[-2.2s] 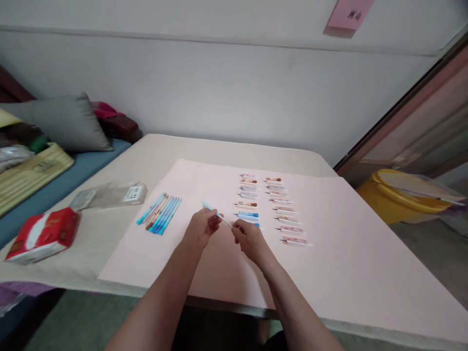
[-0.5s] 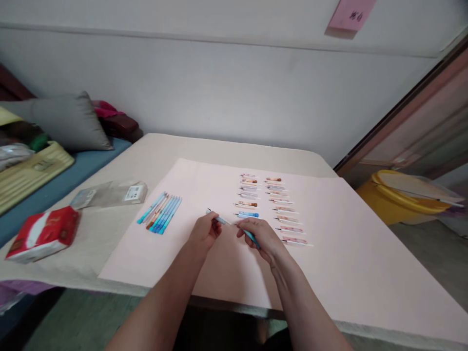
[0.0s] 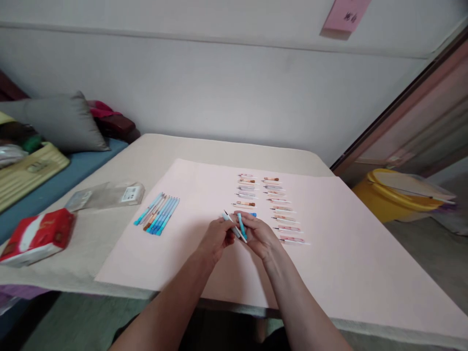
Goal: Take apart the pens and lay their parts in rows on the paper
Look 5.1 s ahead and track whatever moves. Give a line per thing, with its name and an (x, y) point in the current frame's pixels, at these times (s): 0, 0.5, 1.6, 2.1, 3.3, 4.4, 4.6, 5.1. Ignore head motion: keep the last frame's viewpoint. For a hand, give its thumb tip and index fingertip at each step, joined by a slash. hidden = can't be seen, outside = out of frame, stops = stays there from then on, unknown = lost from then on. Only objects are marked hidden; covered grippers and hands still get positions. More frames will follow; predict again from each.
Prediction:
teal and light blue pen: (240, 227) (234, 227) (234, 221) (241, 232) (255, 238) stops
left hand: (237, 224)/(238, 224) (237, 224)/(236, 224) (236, 224)/(234, 222) (236, 225)/(235, 227) (239, 241)/(238, 232) (241, 243)/(241, 236) (238, 243)/(237, 233) (214, 248)/(207, 233)
right hand: (240, 217)/(238, 212) (233, 222)/(231, 217) (238, 232)/(227, 218) (245, 240)/(233, 232) (269, 238)/(263, 239) (268, 236)/(263, 237) stops

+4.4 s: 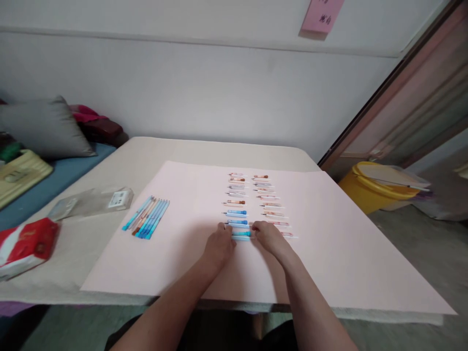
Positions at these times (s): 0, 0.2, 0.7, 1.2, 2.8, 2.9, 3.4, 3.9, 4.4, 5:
teal and light blue pen: (159, 220) (159, 220) (159, 220) (159, 220) (159, 220) (172, 216) (206, 220) (201, 238) (201, 232) (212, 238)
left hand: (231, 241)/(231, 234) (228, 242)/(227, 232) (205, 248)/(197, 234) (205, 247)/(196, 236) unknown
right hand: (257, 232)/(252, 234) (257, 229)/(252, 231) (254, 230)/(249, 231) (216, 277)/(214, 275) (208, 268)/(210, 258) (209, 256)/(209, 253) (209, 236)/(206, 231) (209, 236)/(203, 240) (208, 236)/(210, 249) (214, 232)/(213, 241)

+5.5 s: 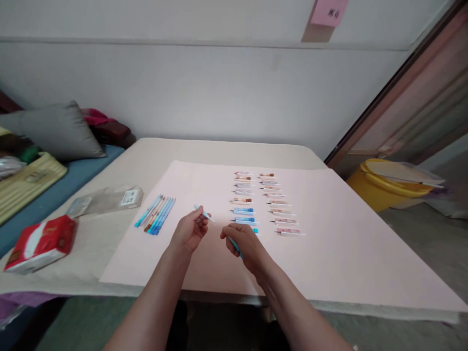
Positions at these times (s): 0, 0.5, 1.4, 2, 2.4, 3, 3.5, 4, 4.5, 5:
teal and light blue pen: (233, 242) (232, 227) (232, 227) (236, 234) (233, 236) (231, 231) (224, 219) (219, 216) (224, 221) (223, 211)
left hand: (204, 207)/(205, 212) (211, 211)/(212, 214) (222, 219)/(221, 217) (235, 231)/(235, 230) (237, 233)/(236, 232) (235, 228)/(232, 231) (226, 215)/(223, 218) (222, 214)/(219, 217) (219, 215)/(219, 214) (217, 208)/(214, 207)
right hand: (225, 231)/(224, 239) (229, 230)/(231, 227) (232, 226)/(233, 226) (237, 218)/(232, 222) (231, 224)/(229, 228) (234, 221)/(232, 226) (232, 221)/(228, 220) (225, 221)/(224, 215) (229, 222)/(226, 217) (247, 208)/(246, 209)

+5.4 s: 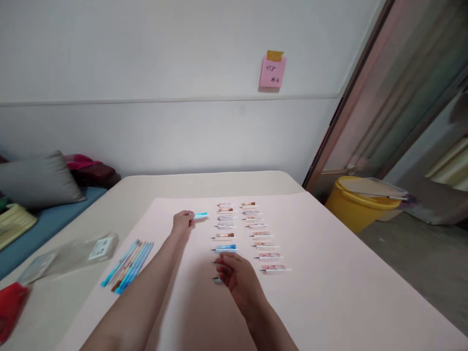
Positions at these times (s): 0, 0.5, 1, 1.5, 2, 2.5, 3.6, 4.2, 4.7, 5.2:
teal and light blue pen: (200, 215) (206, 202) (207, 202) (205, 202) (205, 202) (208, 202) (205, 204) stops
blue pen: (142, 265) (142, 265) (142, 265) (142, 265) (142, 265) (142, 265) (142, 265) (142, 265) (142, 265) (153, 257)
left hand: (196, 214)/(194, 214) (203, 197)/(203, 199) (204, 201)/(202, 203) (198, 209)/(198, 207) (202, 209)/(203, 211) (204, 204)/(205, 205) (197, 230)/(196, 233) (130, 264)/(129, 270) (143, 263)/(143, 264) (154, 258)/(152, 263)
right hand: (224, 253)/(223, 252) (213, 260)/(212, 259) (212, 259)/(212, 258) (213, 259)/(212, 258) (214, 259)/(213, 258) (214, 259)/(213, 259) (214, 258)/(213, 255) (205, 268)/(204, 267) (192, 277)/(191, 275) (188, 278)/(188, 277)

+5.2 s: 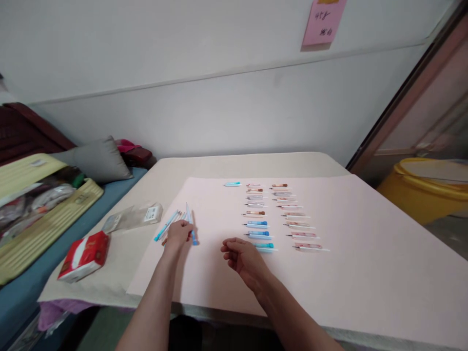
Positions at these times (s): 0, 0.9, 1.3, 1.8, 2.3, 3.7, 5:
blue pen: (192, 226) (229, 249) (228, 247) (228, 248) (230, 248) (231, 255) (233, 249)
left hand: (193, 227)/(192, 231) (221, 225)/(223, 231) (220, 225)/(225, 225) (220, 226)/(225, 224) (222, 228)/(224, 223) (211, 222)/(209, 224) (232, 234)/(227, 241)

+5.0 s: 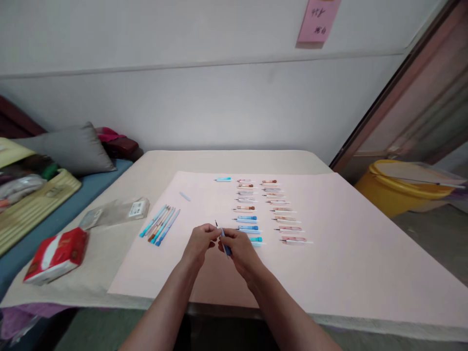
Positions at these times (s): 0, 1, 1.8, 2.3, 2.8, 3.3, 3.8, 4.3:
blue pen: (224, 243) (232, 233) (245, 229) (241, 229) (241, 229) (253, 224) (262, 221) (258, 222)
translucent light blue pen sleeve: (185, 196) hidden (206, 218) (231, 214) stops
left hand: (223, 228)/(218, 235) (193, 193)/(191, 194) (212, 218)/(207, 215) (215, 272)/(216, 275) (220, 221)/(217, 219) (224, 229)/(221, 226) (228, 213)/(230, 213) (231, 211)/(228, 213)
right hand: (219, 238)/(218, 237) (229, 230)/(226, 224) (241, 224)/(243, 222) (237, 224)/(239, 222) (237, 226)/(240, 225) (249, 220)/(251, 220) (259, 217)/(259, 216) (255, 218)/(254, 214)

